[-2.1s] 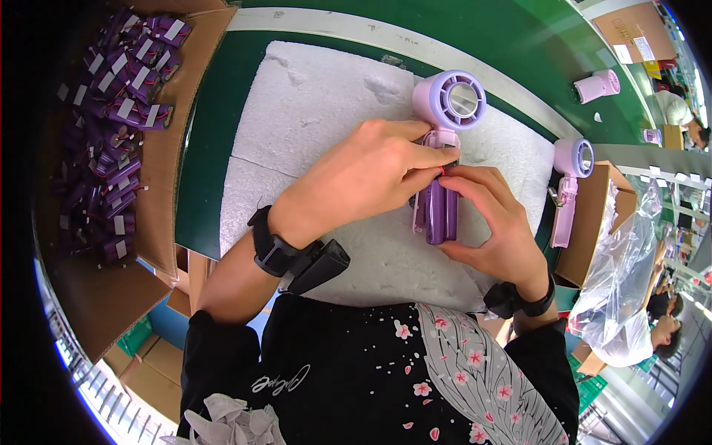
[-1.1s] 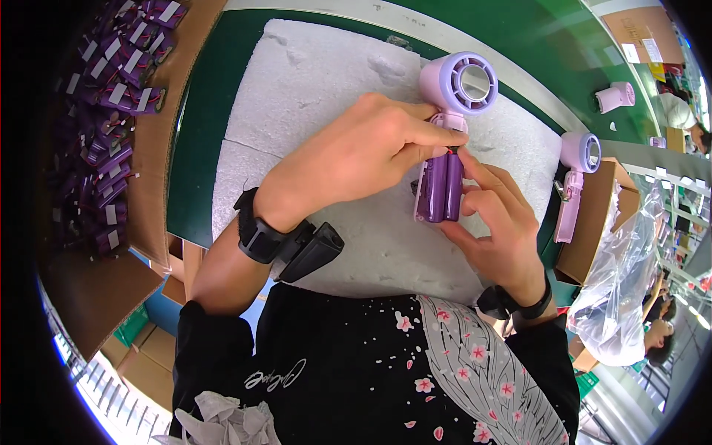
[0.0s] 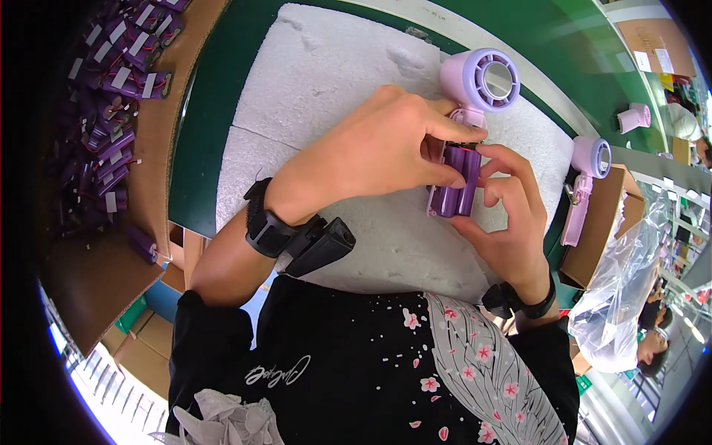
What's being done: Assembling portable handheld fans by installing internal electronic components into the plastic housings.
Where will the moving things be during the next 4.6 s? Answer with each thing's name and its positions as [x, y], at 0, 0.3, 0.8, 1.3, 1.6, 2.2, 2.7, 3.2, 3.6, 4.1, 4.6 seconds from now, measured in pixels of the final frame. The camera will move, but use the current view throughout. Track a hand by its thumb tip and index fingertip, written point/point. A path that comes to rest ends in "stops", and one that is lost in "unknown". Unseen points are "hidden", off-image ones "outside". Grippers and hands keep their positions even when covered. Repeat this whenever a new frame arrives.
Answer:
lilac handheld fan housing: [469, 117] [464, 109] [465, 116] [485, 147] [652, 71] stops
purple battery pack: [457, 182] [451, 172] [448, 180] [468, 202] [652, 78] stops
lilac handheld fan housing: [584, 185] [584, 185] [584, 185] [584, 185] [584, 185] [584, 185] [567, 157] [488, 163] [499, 171] [499, 171] [515, 152]
purple battery pack: [141, 244] [141, 244] [141, 244] [141, 244] [141, 244] [159, 258] [143, 238] [529, 112] [543, 116] [551, 191] [563, 168]
small green circuit board: [570, 191] [570, 191] [570, 191] hidden hidden hidden hidden [482, 187] [499, 184] [497, 159] [495, 138]
left hand: [448, 172]/[481, 135] [443, 169]/[475, 124] [433, 182]/[466, 138] [416, 233]/[444, 187] [283, 207]/[245, 150] [175, 253]/[150, 239] [154, 236]/[136, 221] [533, 181]/[567, 85] [524, 152]/[582, 108] [535, 227]/[559, 141] [494, 161]/[503, 139]
right hand: [456, 217]/[488, 201] [443, 209]/[474, 162] [439, 225]/[457, 161] [433, 257]/[454, 204] [541, 176]/[570, 137] [495, 209]/[502, 192] [588, 155]/[619, 140] [524, 143]/[565, 109] [528, 167]/[562, 132] [527, 195]/[553, 186] [570, 127]/[556, 129]

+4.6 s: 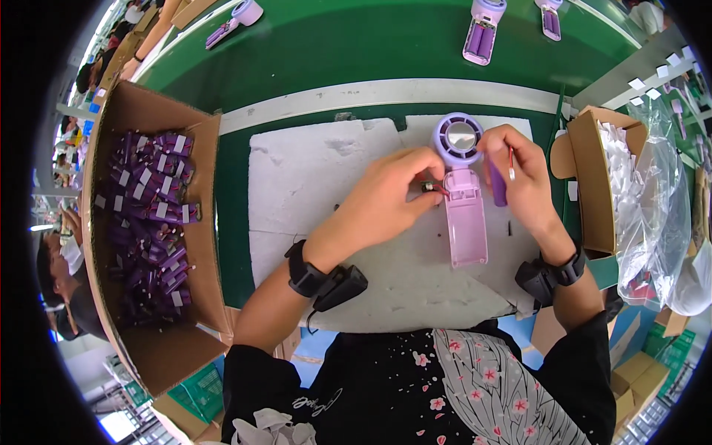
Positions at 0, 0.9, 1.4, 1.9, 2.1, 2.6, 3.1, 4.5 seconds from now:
lilac handheld fan housing: [463, 186] [445, 181] [445, 184] [447, 182] [446, 177] [444, 174] [449, 180] [450, 179]
purple battery pack: [497, 180] [469, 206] [471, 211] [472, 218] [472, 215] [474, 196] [491, 206] [488, 206]
small green circuit board: [429, 187] [413, 204] [416, 200] [422, 193] [425, 180] [428, 184] [413, 187] [432, 186]
left hand: [439, 203]/[436, 184] [414, 215]/[422, 198] [414, 213]/[424, 193] [408, 220]/[424, 210] [419, 213]/[429, 203] [437, 222]/[437, 205] [424, 195]/[430, 189] [419, 206]/[436, 180]
right hand: [485, 144]/[484, 150] [438, 205]/[439, 192] [433, 209]/[437, 200] [441, 213]/[440, 204] [442, 210]/[439, 198] [444, 183]/[447, 165] [456, 203]/[447, 191] [451, 211]/[444, 199]

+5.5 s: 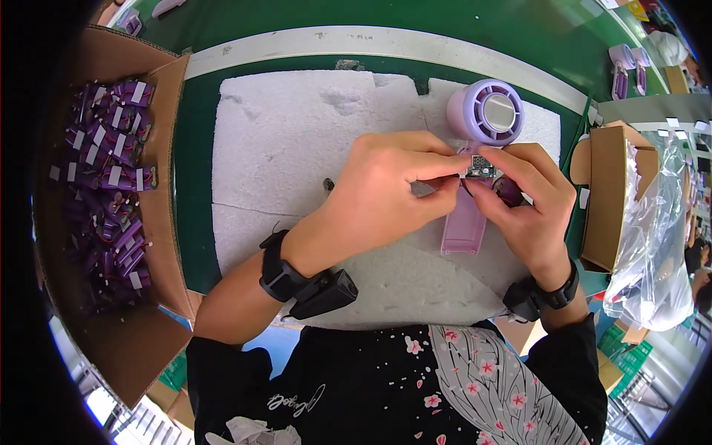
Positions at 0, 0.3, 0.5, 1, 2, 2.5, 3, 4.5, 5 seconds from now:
lilac handheld fan housing: [474, 161] [474, 163] [474, 164] [481, 161] [483, 164] [481, 164] [454, 143] [438, 162] [437, 151]
purple battery pack: [508, 191] [508, 190] [509, 190] [515, 195] [523, 191] [515, 205] [497, 171] [490, 191] [491, 189]
small green circuit board: [479, 168] [480, 170] [480, 169] [479, 174] [484, 173] [483, 181] [452, 152] [438, 176] [437, 161]
white adhesive backing paper: hidden hidden hidden hidden hidden hidden hidden [500, 205] [632, 90]
left hand: [444, 182]/[469, 159] [446, 182]/[470, 162] [441, 182]/[467, 162] [453, 188]/[488, 155] [453, 179]/[485, 153] [450, 184]/[490, 170] [434, 167]/[461, 144] [421, 188]/[443, 165] [423, 177]/[445, 154]
right hand: [476, 184]/[484, 149] [475, 183]/[485, 152] [476, 182]/[485, 155] [488, 182]/[496, 169] [492, 177]/[502, 162] [488, 212]/[494, 173] [515, 184]/[520, 168] [530, 189]/[530, 179] [478, 210]/[473, 166]

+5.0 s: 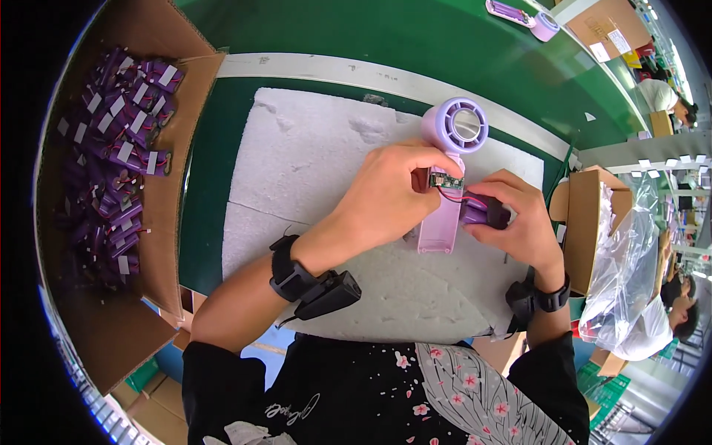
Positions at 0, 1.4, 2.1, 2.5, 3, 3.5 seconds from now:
purple battery pack: [485, 211] [465, 246] [457, 221] [458, 219] [453, 216] [450, 214]
small green circuit board: [446, 180] [455, 175] [462, 177] [464, 178] [458, 179] [450, 178]
left hand: [432, 192]/[453, 175] [442, 183]/[460, 163] [442, 180]/[463, 163] [445, 180]/[464, 164] [444, 183]/[462, 167] [441, 208]/[462, 165]
right hand: [474, 228]/[473, 189] [466, 288]/[453, 214] [464, 253]/[465, 204] [463, 253]/[465, 211] [454, 252]/[462, 211] [447, 251]/[472, 241]

